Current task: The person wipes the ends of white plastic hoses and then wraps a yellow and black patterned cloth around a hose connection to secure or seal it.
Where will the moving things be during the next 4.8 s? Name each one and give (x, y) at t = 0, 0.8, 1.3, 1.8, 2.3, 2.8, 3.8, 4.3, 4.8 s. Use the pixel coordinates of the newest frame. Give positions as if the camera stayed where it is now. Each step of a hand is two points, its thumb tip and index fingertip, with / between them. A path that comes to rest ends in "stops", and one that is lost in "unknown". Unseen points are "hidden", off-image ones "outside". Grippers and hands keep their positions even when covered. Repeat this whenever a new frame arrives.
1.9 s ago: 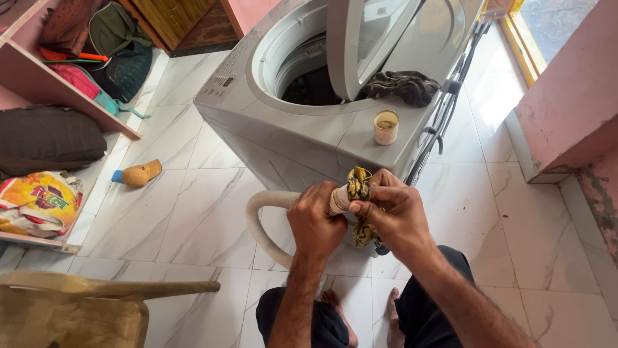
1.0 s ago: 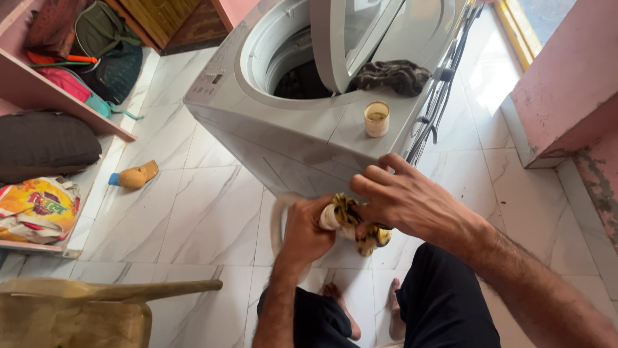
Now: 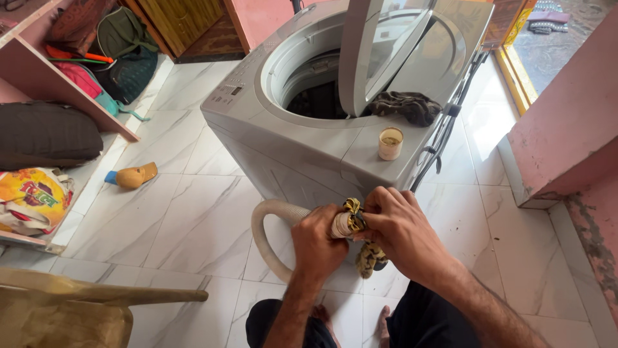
white corrugated plastic hose: (261, 213) (264, 217) (256, 213) (255, 214) (247, 196) (244, 191) (243, 203) (253, 200) (241, 193)
yellow and black patterned cloth: (365, 246) (360, 213) (371, 216) (370, 226) (373, 243) (368, 239) (365, 232) (372, 231) (365, 237)
right hand: (358, 239)/(360, 228) (345, 232)/(360, 222) (382, 205)/(367, 204) (380, 213)/(367, 209) (367, 222)/(365, 213) (362, 233)/(360, 218) (375, 218)/(364, 205) (374, 216)/(366, 200) (360, 221)/(355, 214)

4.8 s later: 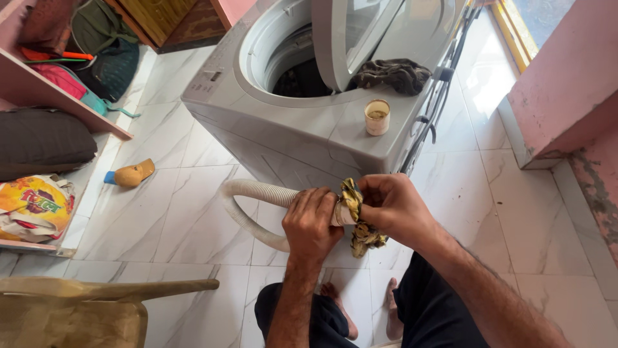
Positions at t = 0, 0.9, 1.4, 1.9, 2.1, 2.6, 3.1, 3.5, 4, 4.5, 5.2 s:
white corrugated plastic hose: (229, 190) (246, 187) (222, 197) (231, 202) (220, 199) (233, 206) (250, 208) (236, 193) (243, 201) (273, 221) (257, 191)
yellow and black patterned cloth: (359, 224) (359, 234) (357, 213) (361, 214) (350, 216) (383, 201) (345, 197) (353, 227) (364, 205) (362, 181) (351, 203)
left hand: (332, 204)/(332, 195) (335, 202)/(332, 196) (326, 196)/(323, 192) (342, 197)/(327, 194) (338, 194)/(330, 191) (305, 182)/(303, 186) (320, 198)/(318, 192) (342, 195)/(329, 196) (347, 194)/(339, 192) (340, 192)/(334, 187) (330, 206)/(329, 200)
right hand: (352, 208)/(347, 201) (358, 228)/(351, 216) (352, 213)/(344, 206) (359, 204)/(348, 210) (346, 209)/(342, 214) (387, 187)/(388, 186) (343, 214)/(345, 197) (336, 218)/(351, 228) (348, 210)/(360, 199) (349, 205)/(350, 196) (353, 216)/(351, 222)

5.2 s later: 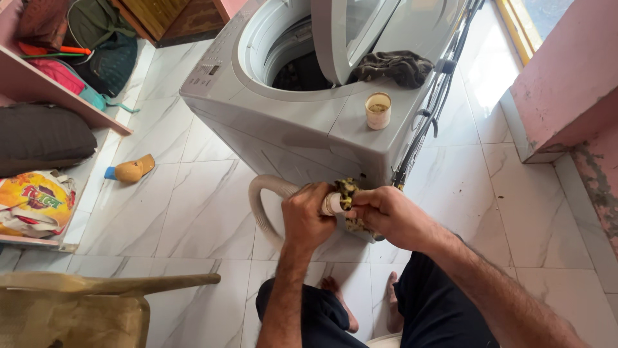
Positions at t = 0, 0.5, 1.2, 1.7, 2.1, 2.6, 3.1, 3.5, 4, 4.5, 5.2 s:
white corrugated plastic hose: (257, 188) (309, 199) (286, 176) (268, 191) (231, 179) (264, 181) (269, 186) (234, 171) (247, 192) (323, 177) (273, 196)
yellow and black patterned cloth: (351, 199) (364, 179) (336, 203) (371, 243) (354, 232) (368, 209) (339, 215) (369, 237) (344, 219) (351, 186) (350, 192)
left hand: (331, 202)/(329, 196) (310, 190)/(308, 190) (335, 203)/(329, 193) (334, 214)/(334, 204) (329, 205)/(330, 198) (328, 198)/(326, 193) (331, 194)/(327, 190) (341, 190)/(327, 189) (333, 182)/(328, 183) (343, 182)/(325, 178) (348, 194)/(329, 186)
right hand: (353, 211)/(351, 218) (381, 199)/(378, 205) (341, 212)/(334, 194) (335, 212)/(334, 201) (352, 205)/(347, 197) (364, 185)/(352, 178) (342, 221)/(333, 202) (356, 218)/(356, 224) (346, 203)/(348, 198) (346, 205)/(339, 200) (338, 207)/(341, 188)

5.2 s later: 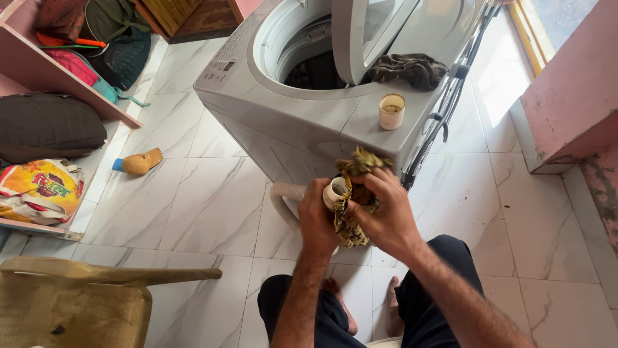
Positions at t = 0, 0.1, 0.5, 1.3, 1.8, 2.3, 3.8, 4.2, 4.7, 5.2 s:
white corrugated plastic hose: (280, 192) (282, 194) (231, 193) (240, 184) (241, 200) (338, 198) (324, 192) (350, 263) (321, 287) (322, 277)
yellow and black patterned cloth: (357, 191) (353, 195) (345, 181) (341, 203) (364, 189) (353, 206) (372, 192) (357, 205) (375, 232) (365, 234)
left hand: (356, 194)/(337, 185) (354, 196)/(338, 185) (350, 193)/(339, 188) (355, 197)/(340, 187) (339, 196)/(331, 185) (362, 202)/(342, 182) (327, 197)/(288, 153) (362, 201)/(310, 149) (343, 240)/(354, 162) (334, 220)/(350, 156)
right hand: (345, 206)/(349, 187) (346, 208)/(346, 180) (355, 197)/(359, 190) (350, 200)/(348, 186) (376, 183)/(365, 174) (346, 214)/(339, 182) (389, 179)/(378, 159) (345, 208)/(338, 187) (367, 199)/(353, 193) (341, 216)/(330, 183)

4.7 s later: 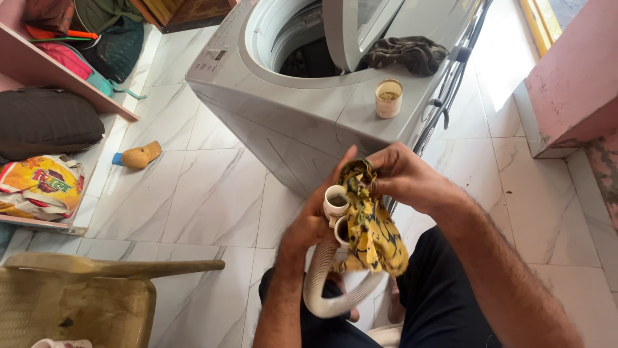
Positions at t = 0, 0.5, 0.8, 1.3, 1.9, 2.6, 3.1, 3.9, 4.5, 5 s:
white corrugated plastic hose: (317, 280) (317, 271) (314, 262) (329, 259) (332, 256) (340, 247) (278, 204) (289, 250) (360, 239) (357, 241)
yellow and black patterned cloth: (369, 224) (359, 226) (347, 171) (351, 172) (360, 172) (367, 166) (357, 130) (319, 144) (318, 124) (328, 111)
left hand: (337, 233)/(348, 153) (327, 213)/(343, 147) (347, 216)/(326, 133) (336, 201)/(314, 130) (339, 208)/(311, 123) (325, 192)/(275, 137) (352, 185)/(331, 158) (354, 216)/(307, 172) (347, 202)/(306, 164) (344, 194)/(306, 170)
right hand: (360, 191)/(346, 185) (335, 208)/(323, 175) (330, 194)/(332, 170) (341, 174)/(333, 163) (352, 186)/(344, 175) (374, 184)/(358, 165) (377, 136)/(338, 137) (338, 231)/(293, 159) (320, 183)/(297, 129) (363, 135)/(316, 109)

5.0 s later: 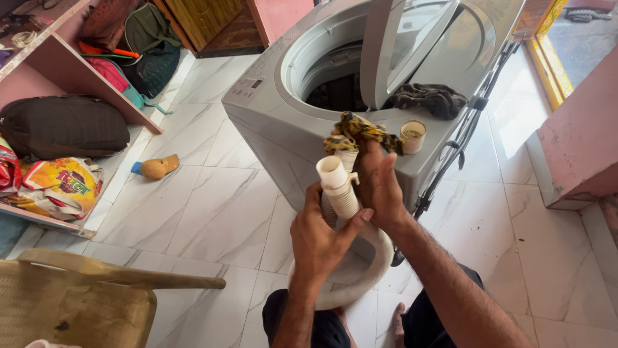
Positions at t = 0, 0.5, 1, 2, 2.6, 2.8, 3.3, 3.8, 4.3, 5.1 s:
white corrugated plastic hose: (379, 259) (334, 213) (292, 249) (303, 263) (311, 264) (323, 257) (313, 266) (313, 267) (319, 265) (338, 177)
yellow and black patterned cloth: (363, 133) (390, 127) (385, 178) (377, 198) (380, 195) (382, 180) (382, 203) (378, 193) (380, 195) (385, 188)
left hand: (370, 212)/(334, 186) (356, 211)/(313, 175) (369, 182)/(323, 131) (370, 180)/(333, 134) (376, 188)/(335, 144) (386, 188)/(340, 145) (383, 183)/(345, 138) (371, 182)/(353, 148) (373, 189)/(359, 153) (380, 199)/(356, 156)
right hand: (396, 158)/(350, 131) (375, 136)/(376, 130) (391, 163)/(386, 173) (382, 208)/(378, 198) (370, 204)/(368, 189) (384, 184)/(383, 177) (389, 197)/(383, 182) (381, 183)/(382, 172) (397, 191)/(386, 176) (381, 185)/(386, 173)

